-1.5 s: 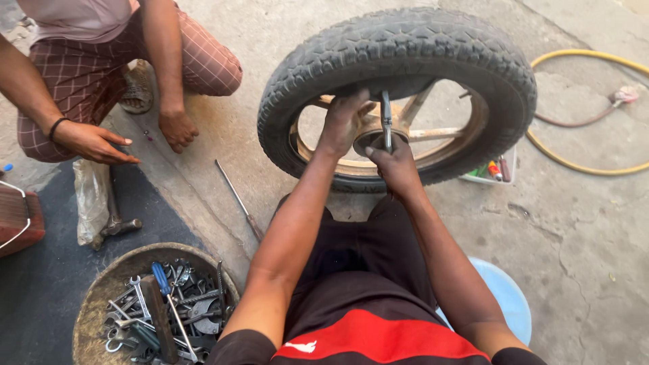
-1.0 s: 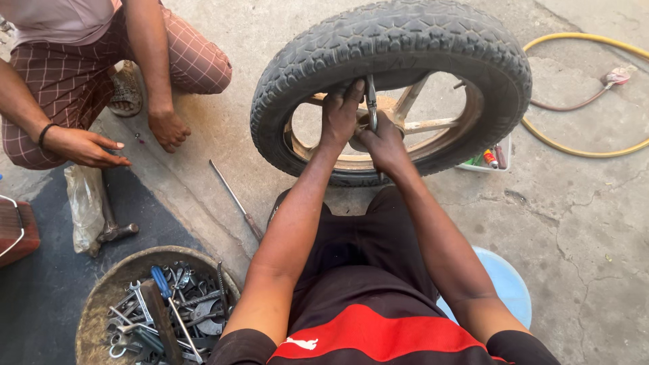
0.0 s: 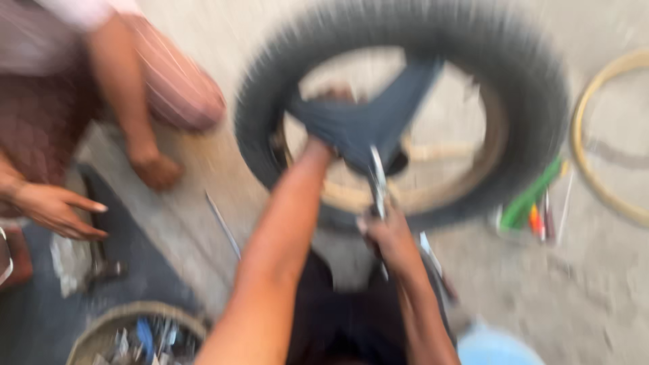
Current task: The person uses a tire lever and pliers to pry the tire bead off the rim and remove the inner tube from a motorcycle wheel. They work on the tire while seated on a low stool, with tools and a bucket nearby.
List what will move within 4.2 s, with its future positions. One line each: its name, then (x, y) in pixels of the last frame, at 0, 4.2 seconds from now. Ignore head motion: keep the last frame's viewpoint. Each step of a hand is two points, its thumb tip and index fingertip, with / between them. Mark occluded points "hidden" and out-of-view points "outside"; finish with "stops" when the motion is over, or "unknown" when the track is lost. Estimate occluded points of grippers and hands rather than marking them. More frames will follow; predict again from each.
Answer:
motorcycle wheel with black tire: (400, 114) (464, 223)
black rubber inner tube: (367, 120) (467, 213)
metal pliers: (379, 193) outside
left hand: (353, 93)/(344, 90) (368, 292)/(358, 205)
right hand: (356, 213)/(364, 209) (322, 269)/(327, 259)

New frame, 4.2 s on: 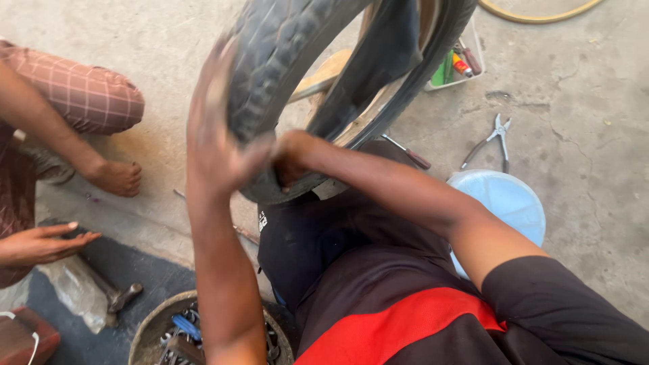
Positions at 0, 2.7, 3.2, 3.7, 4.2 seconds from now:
motorcycle wheel with black tire: (350, 66) (331, 57) (334, 46) (339, 32) (317, 112)
black rubber inner tube: (367, 71) (347, 80) (332, 126) (337, 149) (332, 173)
right hand: (276, 184)/(278, 175) (318, 31)/(328, 33) (338, 163)/(351, 116) (311, 110)/(306, 69) (307, 141)/(292, 133)

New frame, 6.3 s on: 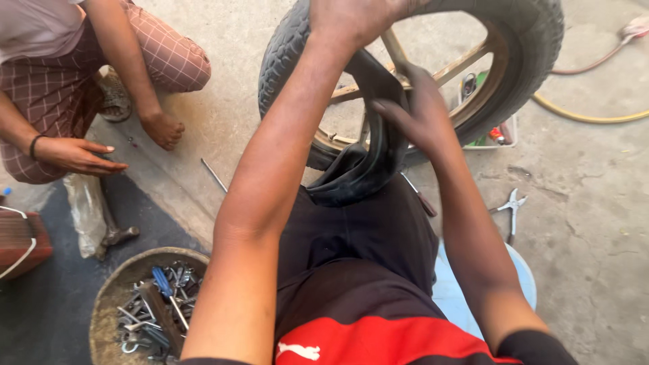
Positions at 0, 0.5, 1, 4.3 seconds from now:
motorcycle wheel with black tire: hidden (395, 124) (352, 110) (398, 64)
black rubber inner tube: (377, 147) (335, 205) (321, 177) (328, 165)
right hand: (373, 109)/(396, 68) (320, 148)/(322, 122) (345, 96)/(346, 83) (328, 147)/(325, 140)

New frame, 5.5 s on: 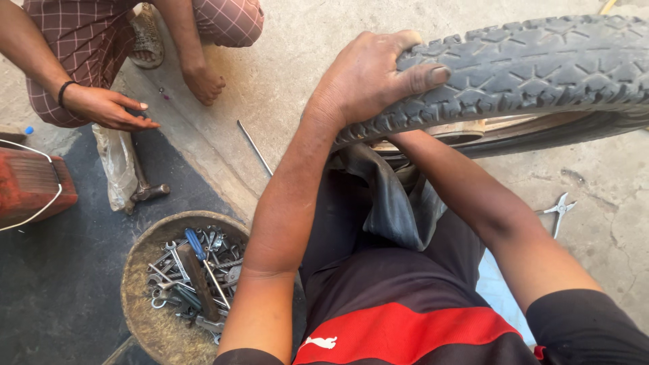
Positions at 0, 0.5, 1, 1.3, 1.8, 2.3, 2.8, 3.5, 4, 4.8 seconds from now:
motorcycle wheel with black tire: (497, 89) (505, 98) (513, 127) (512, 137) (522, 121) (505, 115) (494, 93) (495, 100) (483, 103) (503, 110)
black rubber inner tube: (393, 198) (399, 209) (411, 219) (411, 226) (409, 211) (427, 207) stops
metal pliers: (558, 213) (558, 213) (558, 213) (558, 213) (558, 213) (569, 222) (556, 215) (525, 221) (465, 202) (400, 183)
left hand: (449, 81)/(420, 59) (441, 85)/(416, 66) (436, 134)/(416, 94) (430, 154)/(409, 105) (410, 114)/(404, 63) (399, 105)/(397, 72) (389, 76)/(390, 69) (409, 91)/(402, 85) (409, 75)/(403, 83) (437, 67)/(422, 81)
right hand: (343, 100)/(342, 77) (346, 128)/(348, 106) (365, 137)/(365, 123) (367, 137)/(366, 125) (375, 163)/(374, 152) (528, 211)/(560, 223) (522, 210)/(569, 227) (523, 235)/(514, 224) (466, 238)/(464, 220) (388, 210)/(386, 195)

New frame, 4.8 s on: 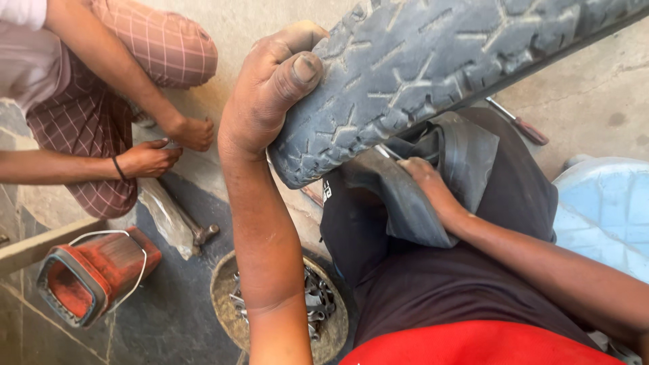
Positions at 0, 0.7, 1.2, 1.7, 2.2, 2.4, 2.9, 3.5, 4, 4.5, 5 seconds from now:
motorcycle wheel with black tire: (446, 66) (444, 59) (438, 61) (436, 71) (443, 72) (446, 66) (407, 74) (469, 1) (438, 34) (436, 38) (425, 40)
black rubber inner tube: (421, 182) (421, 182) (421, 182) (421, 182) (421, 182) (421, 182) (415, 200) (399, 184) (361, 157) (373, 171) (380, 160)
metal pliers: (393, 157) (357, 122) (370, 135) (385, 150) (401, 167) (475, 181) (589, 125) stops
left hand: (308, 67)/(336, 60) outside/(322, 8) (316, 25)/(349, 19) (328, 70)/(366, 38) (332, 61)/(368, 39) (320, 68)/(366, 32) (307, 96)/(334, 57) (325, 47)/(336, 14) (304, 31)/(322, 6) (327, 25)/(344, 1) (326, 17)/outside
right hand: (400, 180)/(394, 162) (381, 190)/(373, 161) (386, 216)/(380, 191) (387, 206)/(384, 184) (423, 199)/(409, 176) (523, 205)/(510, 193) (396, 146)/(395, 133) (345, 79)/(343, 58) (341, 106)/(330, 94) (349, 104)/(336, 95) (358, 118)/(348, 106)

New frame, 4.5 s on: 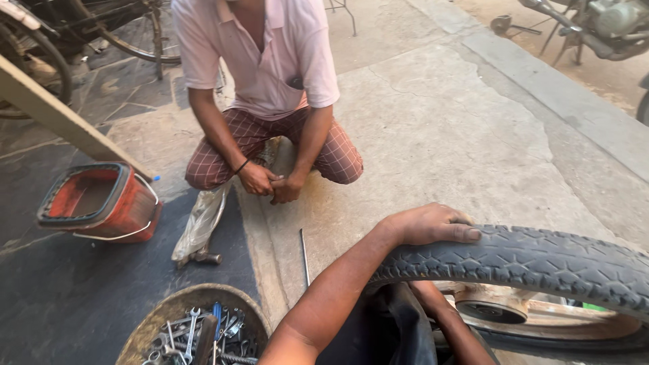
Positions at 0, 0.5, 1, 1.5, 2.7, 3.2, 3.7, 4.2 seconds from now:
motorcycle wheel with black tire: (512, 284) (501, 280) (492, 279) (485, 288) (492, 272) (520, 278) (552, 288) (567, 297)
black rubber inner tube: (404, 324) (405, 324) (409, 329) (407, 336) (418, 344) (432, 344) (441, 351) (428, 351)
left hand: (476, 236)/(468, 231) (474, 233)/(464, 230) (477, 233)/(469, 231) (477, 238)/(471, 235) (472, 233)/(479, 229) (471, 232)/(465, 234) (492, 241)/(491, 235) (497, 246)/(486, 237)
right hand: (400, 273)/(395, 261) (393, 287)/(391, 274) (393, 295)/(391, 278) (395, 272)/(397, 251) (403, 266)/(405, 253) (405, 275)/(408, 263) stops

